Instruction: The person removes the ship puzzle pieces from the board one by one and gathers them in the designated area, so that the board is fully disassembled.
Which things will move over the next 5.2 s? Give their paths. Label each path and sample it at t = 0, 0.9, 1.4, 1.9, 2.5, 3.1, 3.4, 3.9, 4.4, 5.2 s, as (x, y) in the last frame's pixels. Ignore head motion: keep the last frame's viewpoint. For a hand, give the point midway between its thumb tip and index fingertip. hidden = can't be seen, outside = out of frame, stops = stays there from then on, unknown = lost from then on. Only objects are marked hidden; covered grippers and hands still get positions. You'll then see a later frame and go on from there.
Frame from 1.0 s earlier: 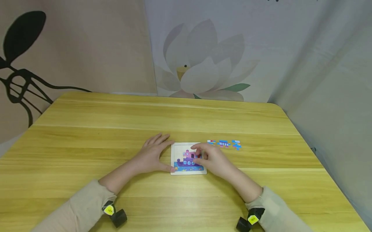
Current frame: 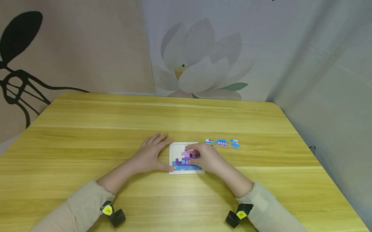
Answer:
pink ship cabin puzzle piece: (186, 155) (186, 155) (187, 154) (187, 154) (192, 152) (210, 151) (216, 151) (224, 152) (225, 153) (224, 155)
right hand: (183, 155) (183, 156) (183, 155) (184, 154) (190, 150) (206, 148) (213, 148) (221, 149) stops

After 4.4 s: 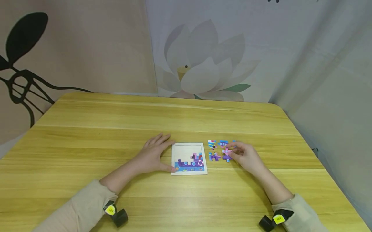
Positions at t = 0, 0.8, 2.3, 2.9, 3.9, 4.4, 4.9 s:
right hand: (224, 151) (222, 153) (199, 156) (196, 158) (197, 158) (196, 157) (196, 153)

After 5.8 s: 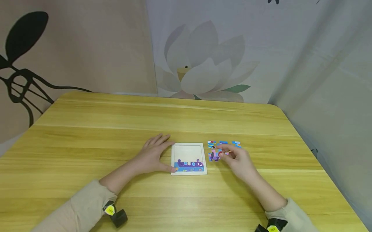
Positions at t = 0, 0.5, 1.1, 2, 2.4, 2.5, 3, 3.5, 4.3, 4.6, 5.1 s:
purple, blue and red stern puzzle piece: (217, 154) (229, 155) (239, 155) (241, 158) stops
right hand: (214, 151) (225, 152) (237, 152) (240, 155) (239, 156) (239, 156) (238, 157) (235, 152) (205, 157) (195, 160) (183, 162)

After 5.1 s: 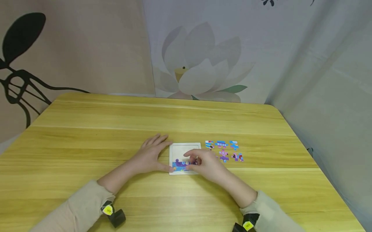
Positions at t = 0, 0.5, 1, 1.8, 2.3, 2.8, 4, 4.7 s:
blue and purple bow corner puzzle piece: (178, 166) (178, 166) (178, 166) (178, 166) (179, 165) (180, 165) (202, 165) (215, 169)
right hand: (181, 162) (176, 164) (174, 165) (174, 165) (175, 164) (178, 162) (202, 162) (212, 165)

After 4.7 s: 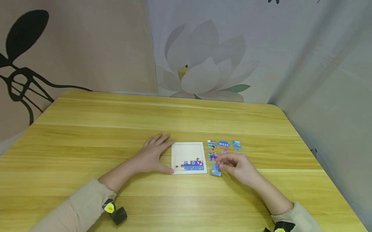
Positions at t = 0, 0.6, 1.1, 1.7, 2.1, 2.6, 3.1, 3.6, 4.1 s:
right hand: (214, 165) (212, 165) (212, 167) (211, 164) (203, 163) (191, 164) (189, 165) stops

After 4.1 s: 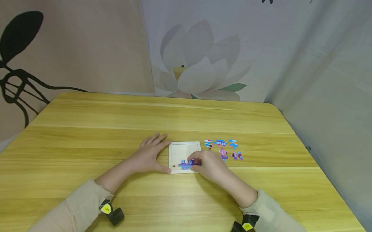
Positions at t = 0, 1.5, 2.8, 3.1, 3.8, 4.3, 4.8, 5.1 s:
blue and purple hull edge puzzle piece: (186, 165) (187, 163) (217, 165) (223, 166) (228, 169) stops
right hand: (186, 165) (187, 161) (217, 162) (223, 164) (227, 166) (225, 167) stops

